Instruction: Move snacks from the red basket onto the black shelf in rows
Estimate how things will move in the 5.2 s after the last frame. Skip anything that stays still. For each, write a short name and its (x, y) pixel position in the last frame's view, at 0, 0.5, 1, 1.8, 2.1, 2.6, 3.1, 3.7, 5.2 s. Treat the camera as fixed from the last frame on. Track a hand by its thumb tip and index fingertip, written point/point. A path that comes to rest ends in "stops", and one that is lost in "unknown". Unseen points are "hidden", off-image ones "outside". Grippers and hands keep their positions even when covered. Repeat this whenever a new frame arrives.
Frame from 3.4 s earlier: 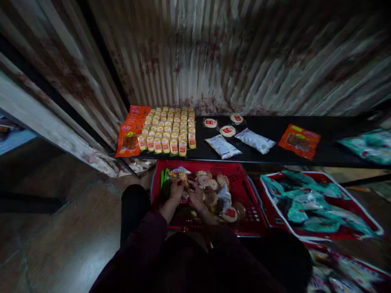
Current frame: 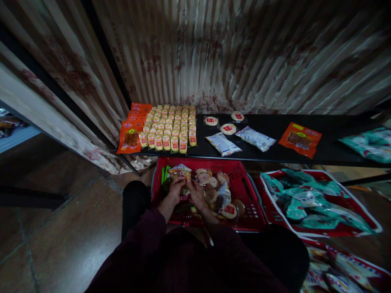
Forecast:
yellow snack pack with red label: (187, 177) (192, 175) (195, 172) (196, 154) (196, 146) (195, 143) stops
left hand: (186, 182)/(184, 179) (190, 181)/(187, 177) (193, 179)/(191, 172) (191, 161)/(193, 156) (191, 157)/(194, 149) (192, 156)/(197, 147) (194, 158)/(197, 148) (193, 158)/(196, 146) (178, 183)/(180, 181)
right hand: (189, 181)/(186, 180) (194, 179)/(192, 177) (197, 177)/(196, 173) (198, 160)/(198, 155) (198, 152)/(198, 148) (196, 148)/(196, 145) (197, 149)/(197, 143) (196, 147)/(196, 142) (186, 185)/(183, 180)

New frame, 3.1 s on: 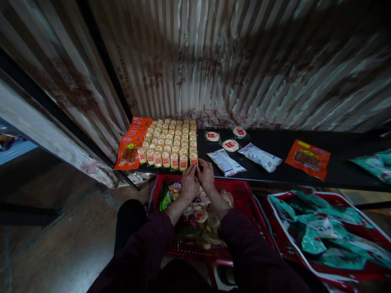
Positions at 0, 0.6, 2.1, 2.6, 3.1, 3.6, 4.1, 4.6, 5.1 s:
yellow snack pack with red label: hidden hidden (177, 199) (182, 199) (186, 199) (185, 201) (190, 202) stops
left hand: (194, 178)/(197, 166) (194, 178)/(196, 164) (177, 203)/(179, 201) (185, 204)/(184, 199) (186, 204)/(184, 196) (184, 207)/(183, 196) (185, 209)/(188, 198) stops
right hand: (198, 167)/(198, 161) (196, 165)/(196, 159) (185, 206)/(183, 200) (188, 207)/(186, 203) (192, 206)/(188, 198) (189, 206)/(187, 199) (190, 204)/(189, 199) (193, 203)/(192, 199) (193, 206)/(191, 200)

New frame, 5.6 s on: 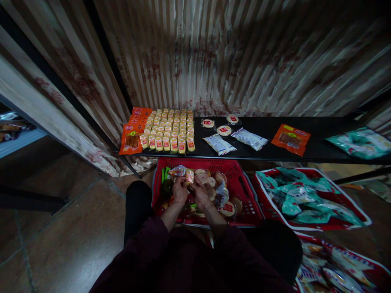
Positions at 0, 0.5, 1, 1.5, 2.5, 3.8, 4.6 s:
yellow snack pack with red label: (190, 177) (191, 171) (192, 159) (194, 149) (190, 142) stops
left hand: (184, 184)/(187, 179) (186, 180)/(187, 176) (188, 168)/(190, 165) (189, 159)/(191, 154) (189, 159)/(195, 148) (187, 156)/(194, 148) (189, 155)/(195, 147)
right hand: (190, 185)/(191, 176) (191, 177)/(193, 171) (193, 164)/(194, 158) (194, 154)/(195, 151) (194, 150)/(194, 147) (200, 133)/(198, 132) (202, 126)/(197, 126)

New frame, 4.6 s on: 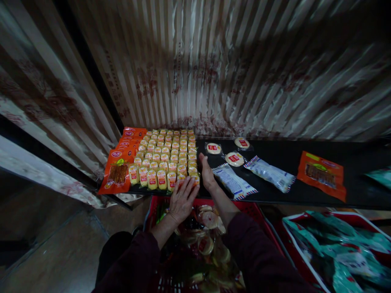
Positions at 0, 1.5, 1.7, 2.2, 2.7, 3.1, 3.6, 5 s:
left hand: (191, 196)/(199, 186) (190, 199)/(195, 186) (188, 203)/(193, 190) (182, 212)/(187, 199) (184, 208)/(186, 194) (185, 208)/(189, 196) (192, 202)/(195, 188) (193, 196)/(197, 183)
right hand: (206, 156)/(200, 153) (197, 190)/(201, 178) (197, 189)/(201, 177) (197, 191)/(203, 177) (195, 189)/(199, 178) (195, 188)/(198, 181) (198, 188)/(200, 178) (208, 169)/(203, 163)

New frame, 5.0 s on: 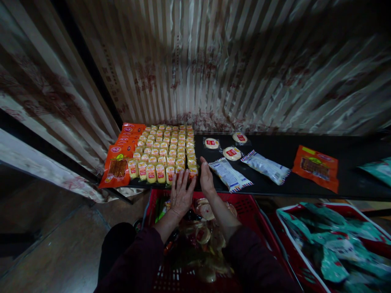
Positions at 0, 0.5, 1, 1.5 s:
right hand: (205, 163)/(201, 158) (201, 162)/(195, 156) (204, 162)/(198, 156) (206, 150)/(197, 147)

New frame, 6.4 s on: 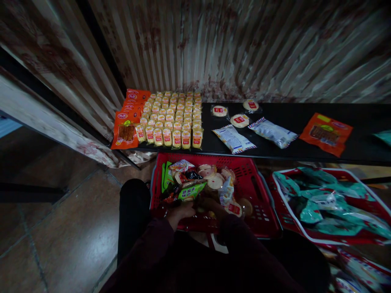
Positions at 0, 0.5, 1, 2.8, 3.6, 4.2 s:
yellow snack pack with red label: hidden hidden (186, 217) (188, 176) stops

